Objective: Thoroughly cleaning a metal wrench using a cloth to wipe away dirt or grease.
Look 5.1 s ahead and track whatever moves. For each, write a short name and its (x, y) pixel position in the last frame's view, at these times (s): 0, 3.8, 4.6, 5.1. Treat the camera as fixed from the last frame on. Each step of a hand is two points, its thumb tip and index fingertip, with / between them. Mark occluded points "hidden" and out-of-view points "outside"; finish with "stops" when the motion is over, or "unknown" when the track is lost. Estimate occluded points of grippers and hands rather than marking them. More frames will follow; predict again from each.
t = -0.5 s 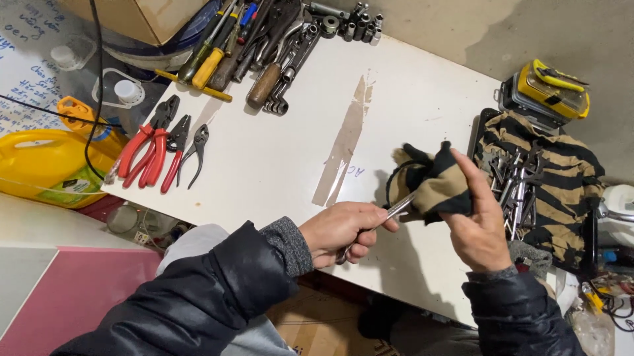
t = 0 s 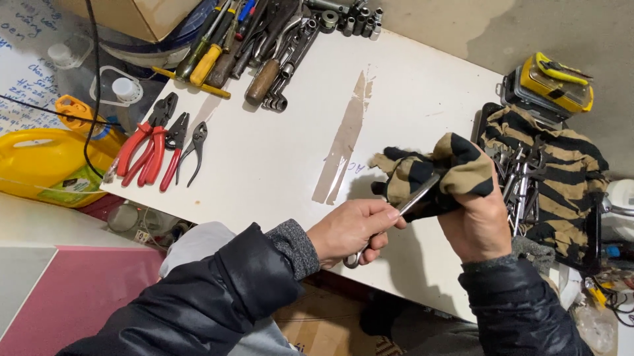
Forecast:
silver combination wrench: (402, 210) (433, 237) (420, 238) (391, 201)
black and tan striped rag: (434, 176) (427, 218) (436, 211) (443, 222)
left hand: (396, 211)/(403, 223) (147, 243)/(145, 235) (420, 271)/(409, 281) (382, 207)/(390, 231)
right hand: (442, 181)/(447, 173) (460, 197)/(442, 190) (446, 199)/(452, 180) (448, 218)/(454, 194)

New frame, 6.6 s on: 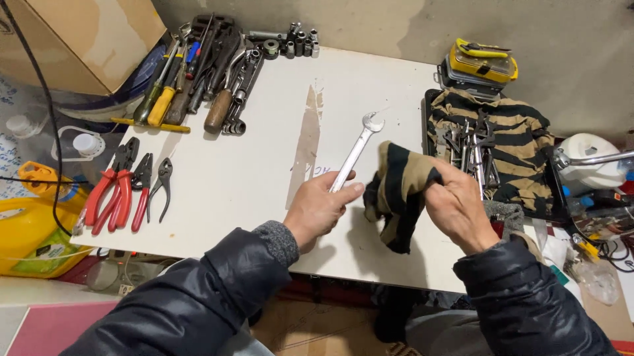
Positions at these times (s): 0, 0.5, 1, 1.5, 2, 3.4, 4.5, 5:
silver combination wrench: (346, 168) (345, 169) (319, 158) (354, 172) (377, 172) (384, 183) (363, 194) (369, 199)
black and tan striped rag: (399, 190) (390, 192) (381, 189) (395, 188) (371, 196) (379, 199) (409, 191) (411, 200)
left hand: (362, 189)/(354, 179) (353, 186)/(349, 192) (330, 178)/(321, 180) (370, 198)/(369, 188) (370, 188)/(379, 191) (373, 201)/(377, 216) (355, 196)/(345, 212) (357, 203)/(352, 216)
right hand: (423, 180)/(401, 170) (422, 187)/(407, 173) (439, 175)/(433, 167) (444, 165)/(411, 157) (370, 220)/(365, 196) (382, 194)/(373, 190) (427, 228)/(409, 158) (413, 201)/(408, 182)

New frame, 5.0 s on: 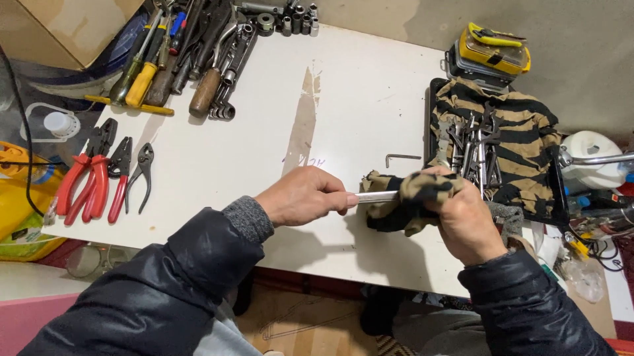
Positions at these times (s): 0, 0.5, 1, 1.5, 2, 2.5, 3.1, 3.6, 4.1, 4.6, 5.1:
silver combination wrench: (367, 198) (358, 202) (341, 163) (350, 163) (346, 161) (354, 182) (362, 194) (364, 185) (377, 191) (384, 200) (371, 199)
black and tan striped rag: (411, 200) (400, 206) (389, 195) (345, 219) (354, 202) (383, 184) (390, 208) (392, 194) (410, 197) (416, 203) (397, 213)
left hand: (353, 201)/(347, 214) (345, 201)/(337, 213) (336, 163)/(325, 188) (341, 167)/(334, 186) (335, 166)/(329, 185) (346, 185)/(337, 202) (355, 201)/(346, 211) (355, 186)/(350, 205) (365, 193)/(378, 191) (372, 205)/(385, 198) (369, 210)/(371, 200)
right hand: (413, 200)/(408, 179) (405, 228)/(396, 174) (410, 222)/(419, 157) (382, 225)/(369, 181) (410, 186)/(403, 175) (407, 178)/(408, 164) (395, 184)/(398, 166) (409, 171)/(411, 152) (438, 148)/(436, 144) (448, 141)/(431, 155) (406, 172)/(412, 178)

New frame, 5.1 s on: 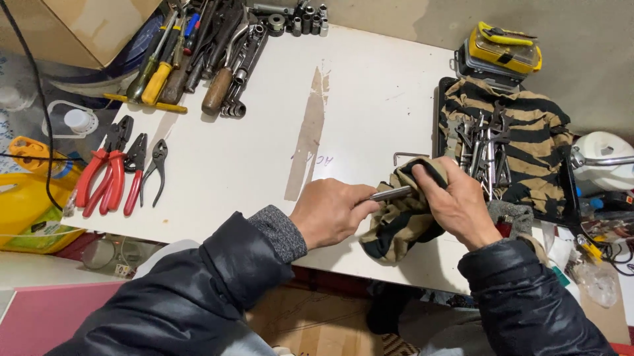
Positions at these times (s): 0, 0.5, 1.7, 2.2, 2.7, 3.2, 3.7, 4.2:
silver combination wrench: (378, 196) (380, 182) (368, 192) (377, 195) (382, 191) (381, 196) (369, 192) (374, 198)
black and tan striped rag: (404, 210) (413, 206) (403, 184) (413, 184) (430, 179) (435, 174) (415, 176) (418, 179)
left hand: (377, 206)/(379, 197) (368, 194)/(372, 185) (365, 201)/(369, 191) (372, 202)/(376, 194) (377, 201)/(381, 192) (380, 208)/(380, 200) (366, 199)/(367, 204) (370, 204)/(366, 207)
right hand: (414, 169)/(420, 176) (445, 161)/(441, 163) (400, 176)/(408, 157) (422, 159)/(411, 156) (445, 153)/(426, 154) (449, 148)/(441, 155) (421, 160)/(418, 148) (424, 155)/(431, 149)

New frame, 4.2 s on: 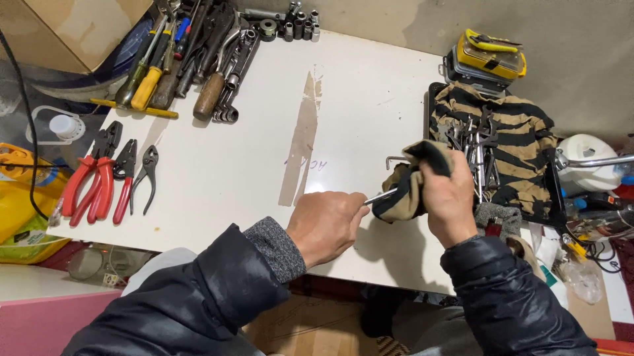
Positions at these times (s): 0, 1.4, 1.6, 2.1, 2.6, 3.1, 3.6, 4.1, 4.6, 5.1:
silver combination wrench: (369, 201) (358, 189) (363, 192) (364, 195) (360, 178) (343, 133) (354, 175) (389, 191) (376, 191) (372, 194)
black and tan striped rag: (411, 181) (406, 178) (395, 179) (405, 178) (420, 169) (376, 200) (436, 149) (426, 160) (433, 160) (428, 166)
left hand: (364, 207)/(360, 209) (356, 197)/(354, 198) (358, 199)/(352, 209) (360, 202)/(356, 208) (351, 189)/(354, 196) (338, 139)/(350, 152) (346, 184)/(350, 201) (381, 202)/(376, 207) (372, 201)/(360, 214) (365, 206)/(357, 210)
right hand: (416, 158)/(423, 152) (401, 163)/(405, 150) (386, 164)/(391, 148) (410, 154)/(409, 153) (439, 146)/(430, 148) (383, 231)/(364, 212) (439, 136)/(427, 128) (419, 150)/(423, 141) (413, 150)/(406, 163) (410, 150)/(401, 163)

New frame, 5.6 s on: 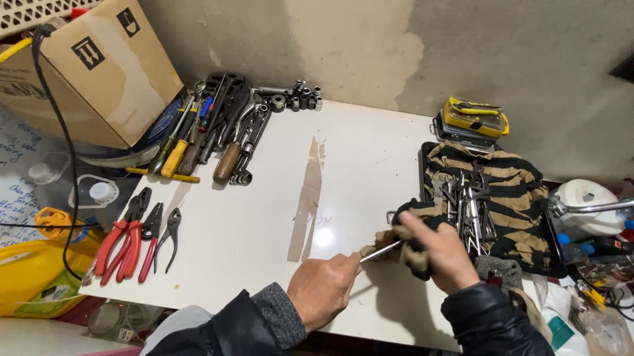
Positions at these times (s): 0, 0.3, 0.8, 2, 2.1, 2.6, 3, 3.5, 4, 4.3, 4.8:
black and tan striped rag: (410, 237) (414, 238) (405, 244) (418, 239) (410, 242) (427, 240) (420, 243) (413, 246) (416, 239) (417, 242) (412, 249)
left hand: (354, 269)/(355, 266) (345, 276)/(353, 271) (353, 271)/(344, 278) (354, 260)/(359, 260) (351, 264)/(348, 270) (359, 258)/(366, 262) (360, 263)/(360, 269) (355, 268)/(351, 272) (360, 264)/(361, 270) (362, 263)/(362, 270) (358, 269)/(354, 277)
right hand: (401, 218)/(399, 239) (391, 229)/(400, 250) (386, 236)/(413, 244) (414, 231)/(421, 241) (399, 239)/(407, 243) (426, 225)/(423, 238) (412, 238)/(417, 243) (394, 239)/(419, 254) (411, 233)/(416, 239) (410, 235)/(416, 246) (400, 245)/(411, 247)

